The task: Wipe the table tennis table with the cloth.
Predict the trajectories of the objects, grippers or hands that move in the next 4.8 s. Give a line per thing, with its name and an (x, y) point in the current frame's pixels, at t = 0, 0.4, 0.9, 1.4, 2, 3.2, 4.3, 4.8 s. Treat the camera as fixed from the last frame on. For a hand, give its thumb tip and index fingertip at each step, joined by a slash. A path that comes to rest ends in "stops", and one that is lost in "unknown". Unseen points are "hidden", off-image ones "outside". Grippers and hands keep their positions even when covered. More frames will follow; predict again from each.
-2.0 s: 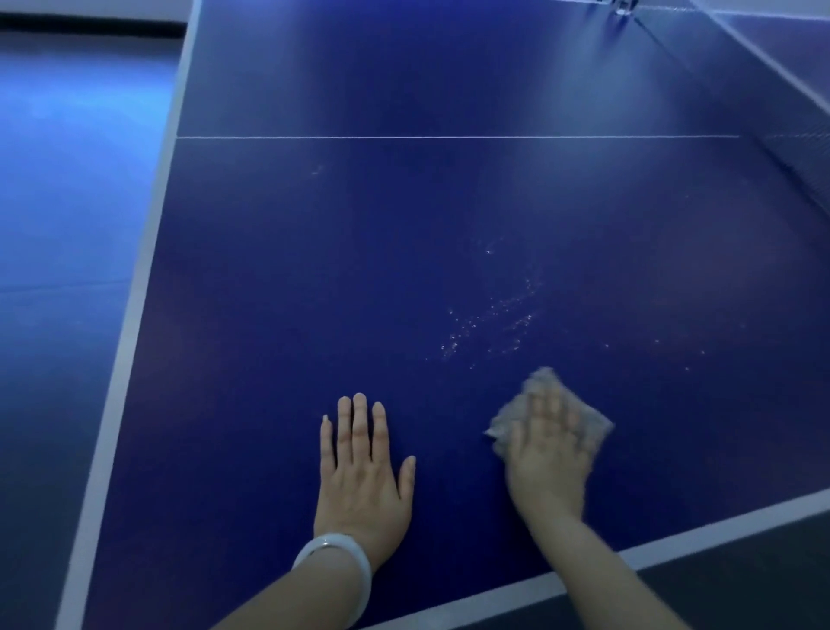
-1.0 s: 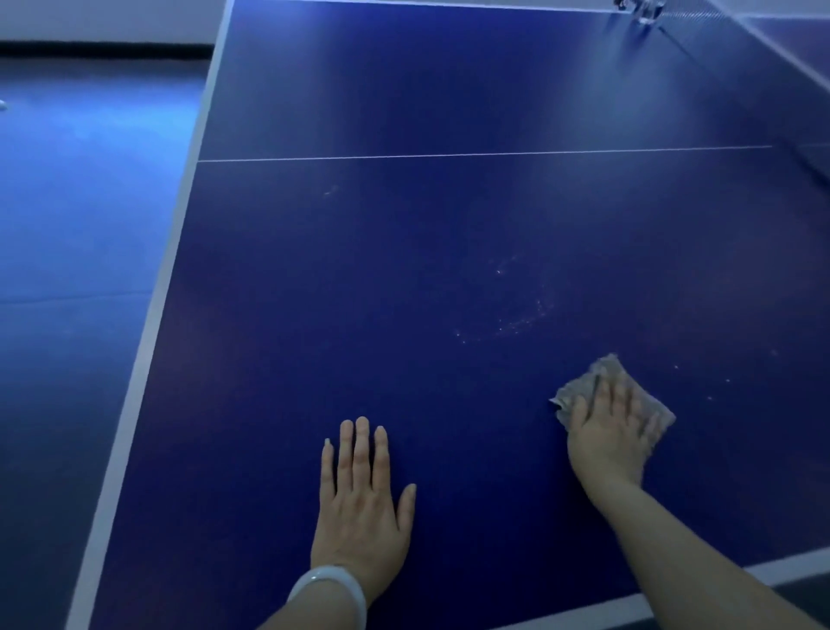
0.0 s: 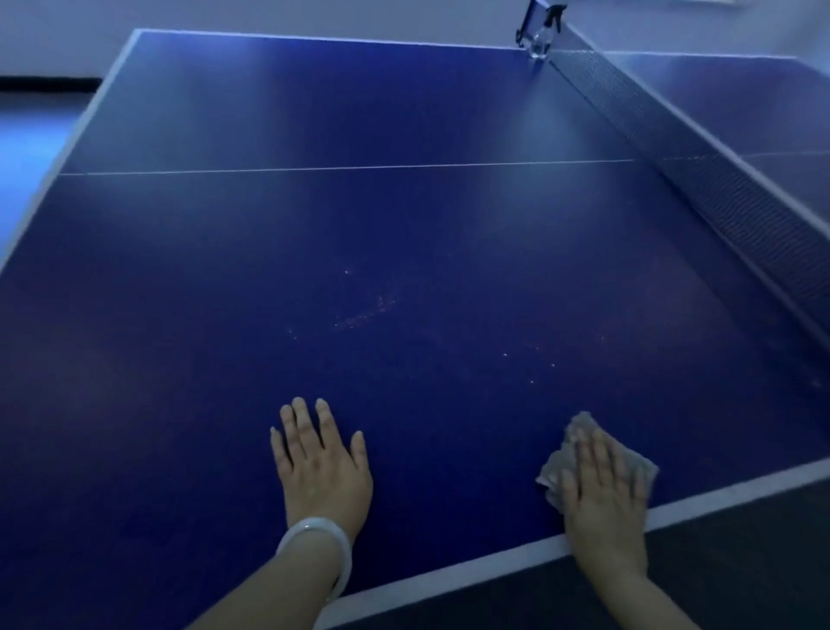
gray cleaning cloth: (597, 468) (526, 426) (428, 387) (418, 371) (473, 413) (679, 447) (680, 353) (665, 306)
left hand: (352, 433)/(309, 399) (352, 432)/(312, 399) (353, 433)/(315, 409) (354, 432)/(316, 404) (354, 430)/(314, 398) (511, 378)/(481, 342) (505, 382)/(474, 358) (506, 382)/(475, 358)
right hand: (578, 468)/(588, 431) (505, 441)/(506, 395) (414, 401)/(404, 361) (395, 386)/(389, 347) (456, 429)/(448, 387) (658, 449)/(660, 412) (657, 341)/(680, 328) (647, 301)/(658, 282)

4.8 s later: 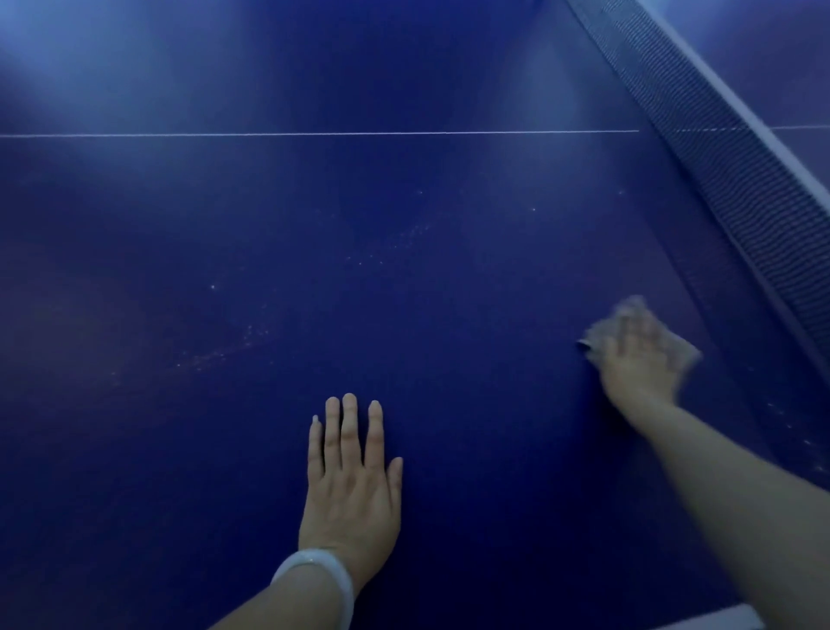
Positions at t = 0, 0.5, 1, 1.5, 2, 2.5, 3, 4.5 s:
gray cleaning cloth: (638, 347) (517, 417) (511, 528) (681, 511) (811, 536) outside outside (748, 416)
left hand: (393, 459)/(366, 414) (394, 460)/(366, 414) (398, 459)/(368, 409) (425, 443)/(402, 399) (627, 432)/(586, 381) (629, 433)/(588, 382) (623, 438)/(584, 387) (625, 434)/(577, 387)
right hand: (615, 340)/(635, 312) (495, 432)/(494, 381) (483, 547)/(483, 481) (652, 511)/(670, 464) (786, 534)/(796, 492) outside (822, 472)/outside (723, 418)/(728, 374)

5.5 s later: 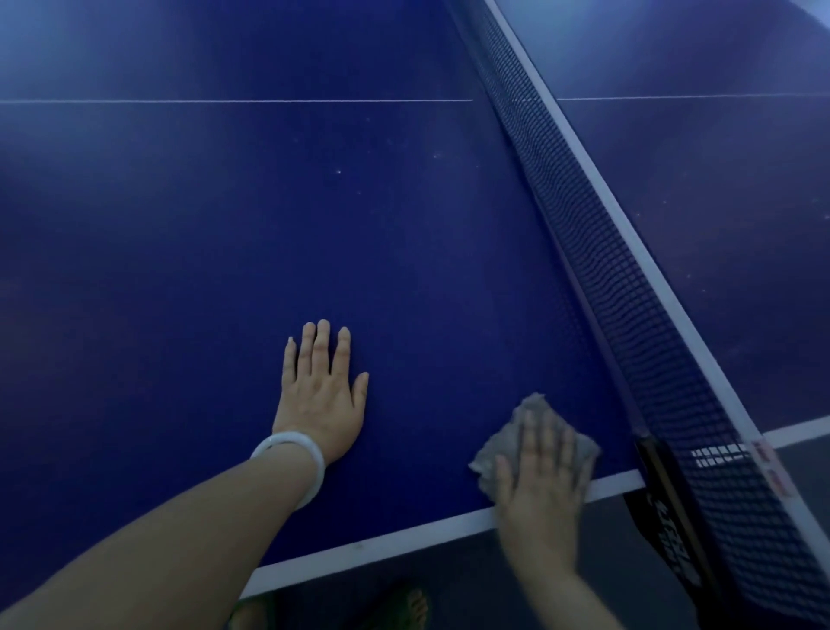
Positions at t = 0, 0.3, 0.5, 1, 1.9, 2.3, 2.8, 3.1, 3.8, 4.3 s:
gray cleaning cloth: (534, 452) (436, 418) (563, 382) (488, 351) (530, 275) (494, 196) (465, 153) (457, 143) (323, 145) (360, 181)
left hand: (362, 371)/(339, 326) (358, 370)/(338, 328) (357, 369)/(338, 326) (355, 369)/(337, 327) (353, 236)/(313, 214) (350, 235)/(314, 222) (351, 237)/(315, 224) (352, 234)/(315, 220) (354, 231)/(315, 205) (353, 232)/(315, 216)
right hand: (505, 454)/(535, 414) (409, 437)/(414, 384) (535, 382)/(563, 348) (465, 361)/(481, 321) (508, 280)/(536, 249) (474, 196)/(493, 172) (443, 152)/(457, 131) (440, 143)/(446, 123) (306, 151)/(299, 128) (343, 191)/(338, 162)

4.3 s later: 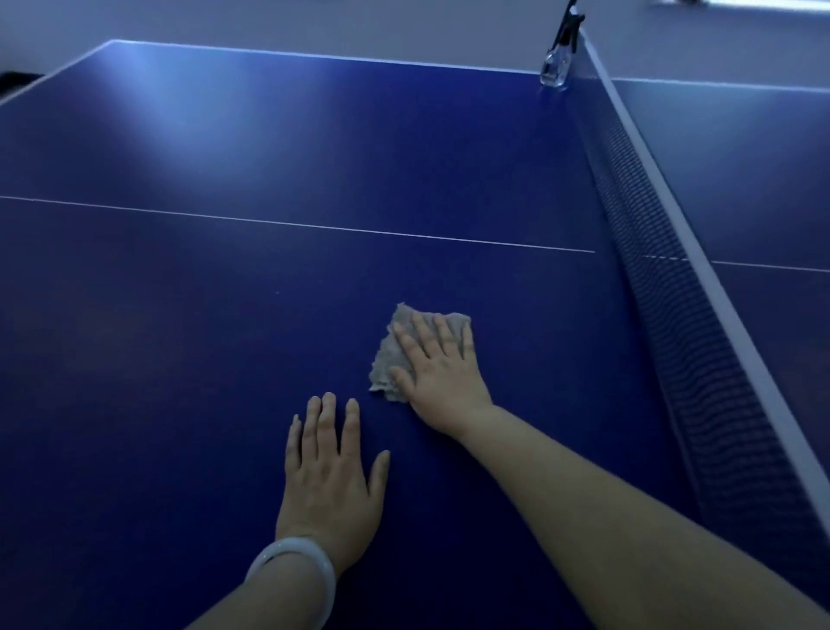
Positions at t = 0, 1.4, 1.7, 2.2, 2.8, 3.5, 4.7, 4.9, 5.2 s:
gray cleaning cloth: (420, 352) (521, 532) (502, 534) (333, 552) (378, 435) outside outside outside outside
left hand: (384, 449)/(349, 397) (381, 448)/(346, 398) (345, 457)/(335, 404) (214, 506)/(208, 438) (211, 507)/(209, 439) (220, 504)/(213, 440) outside/(8, 604) stops
right hand: (394, 365)/(400, 322) (478, 540)/(518, 489) (461, 538)/(504, 483) (287, 578)/(325, 503) (351, 451)/(362, 398) (501, 627)/(553, 581) outside outside outside

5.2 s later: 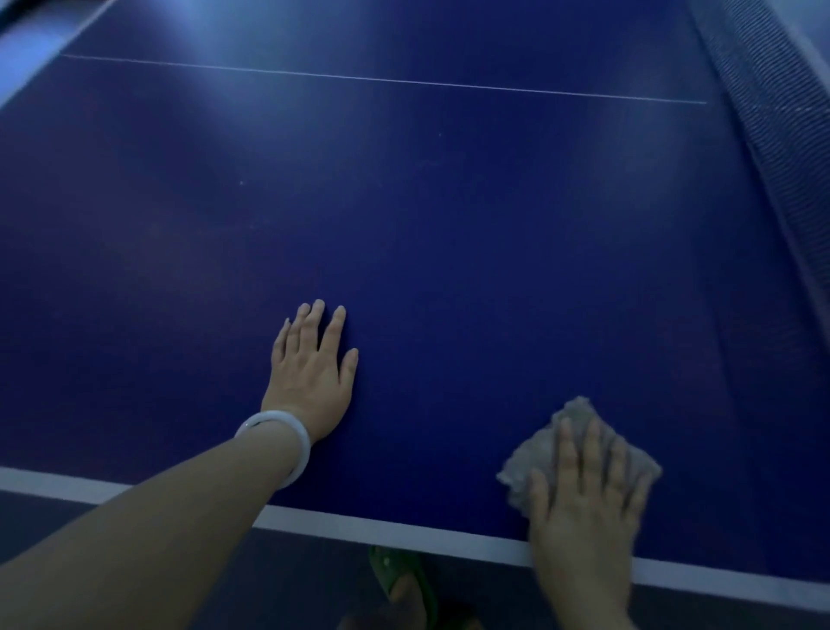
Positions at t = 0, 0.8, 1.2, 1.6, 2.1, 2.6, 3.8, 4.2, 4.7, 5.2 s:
gray cleaning cloth: (578, 465) (453, 336) (412, 295) (407, 290) (508, 239) (499, 172) (304, 145) (453, 170) (375, 179) (348, 183)
left hand: (351, 349)/(335, 307) (347, 347)/(333, 303) (352, 371)/(341, 344) (310, 269)/(307, 223) (320, 244)/(327, 210) (325, 256)/(328, 236) (322, 246)/(325, 211) (321, 245)/(325, 213) (275, 247)/(276, 208) (164, 258)/(125, 233)
right hand: (536, 473)/(568, 422) (433, 348)/(447, 301) (382, 303)/(413, 265) (375, 295)/(409, 271) (480, 233)/(516, 216) (475, 176)/(496, 156) (281, 157)/(282, 130) (430, 165)/(455, 152) (350, 181)/(375, 159) (325, 188)/(350, 163)

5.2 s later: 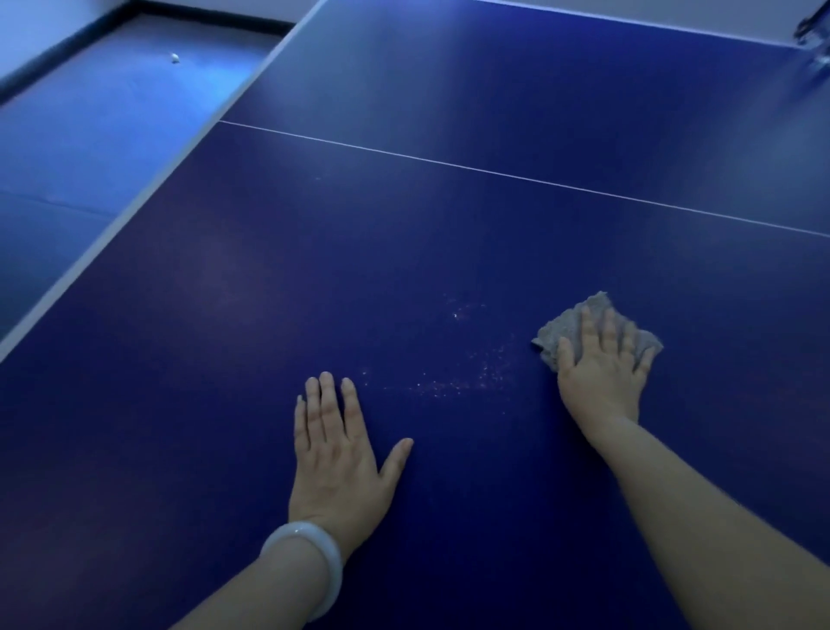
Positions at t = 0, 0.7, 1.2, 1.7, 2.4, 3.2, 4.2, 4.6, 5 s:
gray cleaning cloth: (597, 336) (451, 289) (527, 354) (599, 446) (503, 439) (320, 392) (333, 451) (331, 381) (333, 370)
left hand: (405, 435)/(339, 382) (405, 436)/(342, 381) (405, 437)/(342, 384) (406, 436)/(341, 383) (233, 413)/(183, 381) (233, 415)/(192, 385) (227, 416)/(185, 382) (221, 415)/(180, 379) (180, 324)/(150, 286)
right hand: (569, 340)/(591, 308) (423, 290)/(436, 262) (496, 354)/(523, 322) (566, 441)/(606, 410) (467, 446)/(501, 398) (300, 418)/(300, 360) (300, 484)/(323, 422) (297, 403)/(329, 355) (296, 380)/(338, 342)

